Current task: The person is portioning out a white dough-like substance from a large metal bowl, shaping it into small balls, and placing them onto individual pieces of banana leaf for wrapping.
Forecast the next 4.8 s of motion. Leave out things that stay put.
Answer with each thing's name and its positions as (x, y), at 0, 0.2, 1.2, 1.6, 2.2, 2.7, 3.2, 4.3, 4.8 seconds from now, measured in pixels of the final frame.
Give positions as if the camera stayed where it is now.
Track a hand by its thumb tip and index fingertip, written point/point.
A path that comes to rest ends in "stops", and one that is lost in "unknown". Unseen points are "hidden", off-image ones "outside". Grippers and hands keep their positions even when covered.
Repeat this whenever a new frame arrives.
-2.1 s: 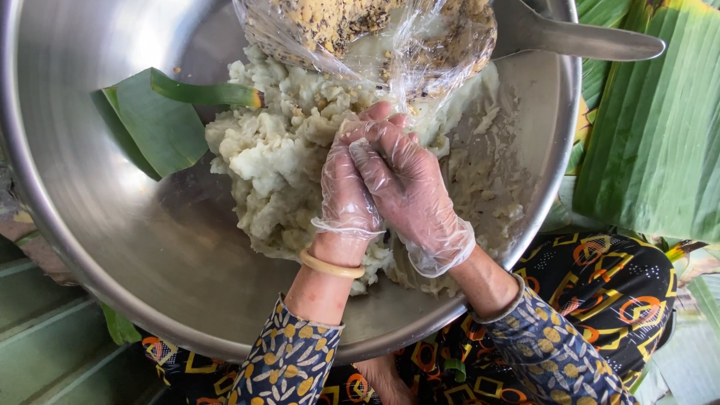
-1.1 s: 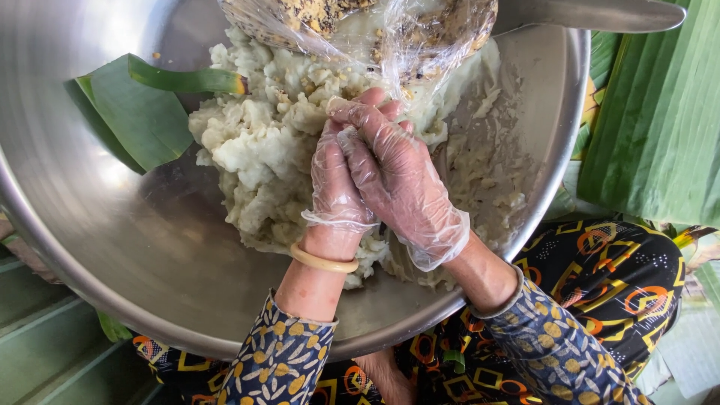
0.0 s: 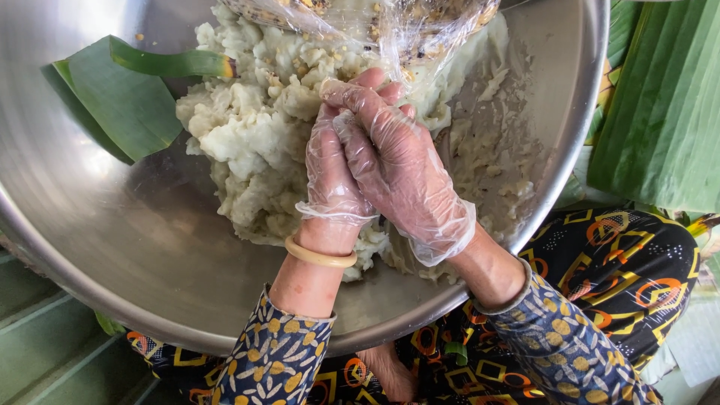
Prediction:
filled white dough ball: hidden hidden hidden (366, 138) (355, 116) hidden hidden (353, 114) (313, 65)
left hand: (345, 108)/(372, 80) (352, 105)/(372, 78) (346, 104)/(372, 77) (345, 95)/(374, 79) (345, 102)/(368, 94) (367, 105)/(383, 77) (356, 109)/(377, 84) (332, 95)/(313, 38) (317, 64)/(297, 18)
right hand: (352, 136)/(330, 96) (352, 136)/(330, 96) (344, 133)/(329, 95) (358, 107)/(346, 92) (344, 126)/(336, 90) (349, 119)/(337, 96) (354, 120)/(342, 75) (365, 129)/(352, 82) (326, 131)/(304, 51)

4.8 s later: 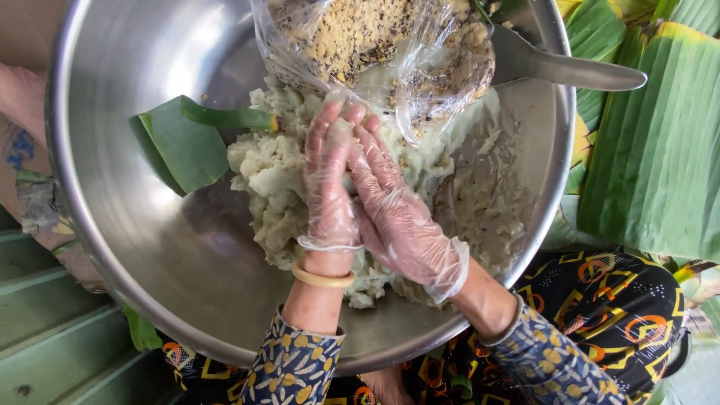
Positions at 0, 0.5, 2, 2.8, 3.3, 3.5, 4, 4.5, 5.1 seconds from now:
filled white dough ball: (344, 141) (352, 166) (482, 226) (419, 238) (426, 251) (426, 253) (439, 244) (471, 201) hidden
rectangular banana leaf piece: (186, 146) (186, 146) (186, 146) (186, 146) (186, 146) (210, 153) (386, 153) (506, 194) (612, 169)
left hand: (347, 140)/(334, 108) (350, 142)/(318, 106) (183, 157)/(180, 137) (182, 134)/(177, 113) (211, 154)/(230, 133) (190, 153)/(187, 145) (369, 150)/(347, 136) (450, 189)/(437, 162) (410, 156)/(407, 133)
right hand: (352, 188)/(339, 133) (377, 181)/(374, 174) (482, 218)/(479, 198) (411, 247)/(402, 221) (420, 260)/(403, 238) (419, 262)/(402, 241) (434, 235)/(423, 220) (473, 179)/(470, 152) (595, 207)/(591, 195)

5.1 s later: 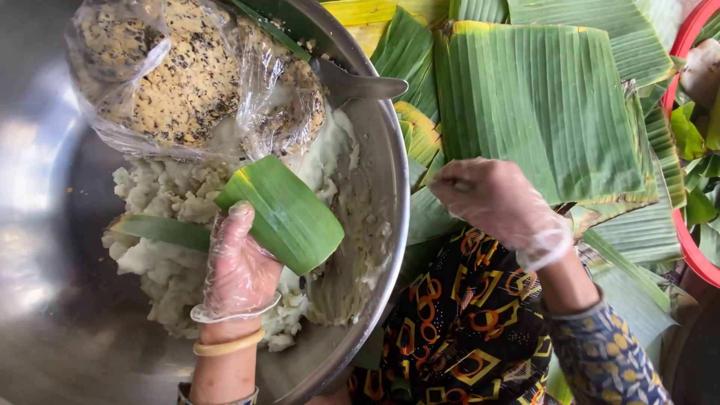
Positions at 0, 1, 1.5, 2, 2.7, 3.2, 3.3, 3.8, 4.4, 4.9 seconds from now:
filled white dough ball: hidden hidden hidden (286, 240) (265, 228) (253, 220) (244, 230) (239, 222) (263, 234) (248, 233)
rectangular banana leaf piece: (283, 214) (265, 223) (223, 244) (200, 216) (166, 204) (173, 207) (155, 212) (145, 265) (189, 253) (159, 239)
small banana leaf piece: (428, 216) (426, 200) (328, 167) (270, 183) (252, 187) (253, 194) (246, 191) (241, 198) (256, 199) (235, 196)
left hand: (248, 207)/(247, 183) (247, 216)/(249, 186) (258, 220)/(252, 199) (263, 210)/(260, 196) (220, 220)/(252, 189) (228, 200)/(252, 192) (208, 205)/(238, 187) (193, 207)/(226, 193) (209, 197)/(269, 204) (196, 208)/(230, 201)
right hand: (439, 190)/(436, 180) (444, 196)/(449, 193) (387, 164)/(407, 185) (277, 253)/(273, 230) (268, 250)/(232, 198) (301, 273)/(248, 213) (293, 258)/(234, 208) (265, 260)/(232, 248) (270, 260)/(250, 222) (275, 274)/(231, 240)

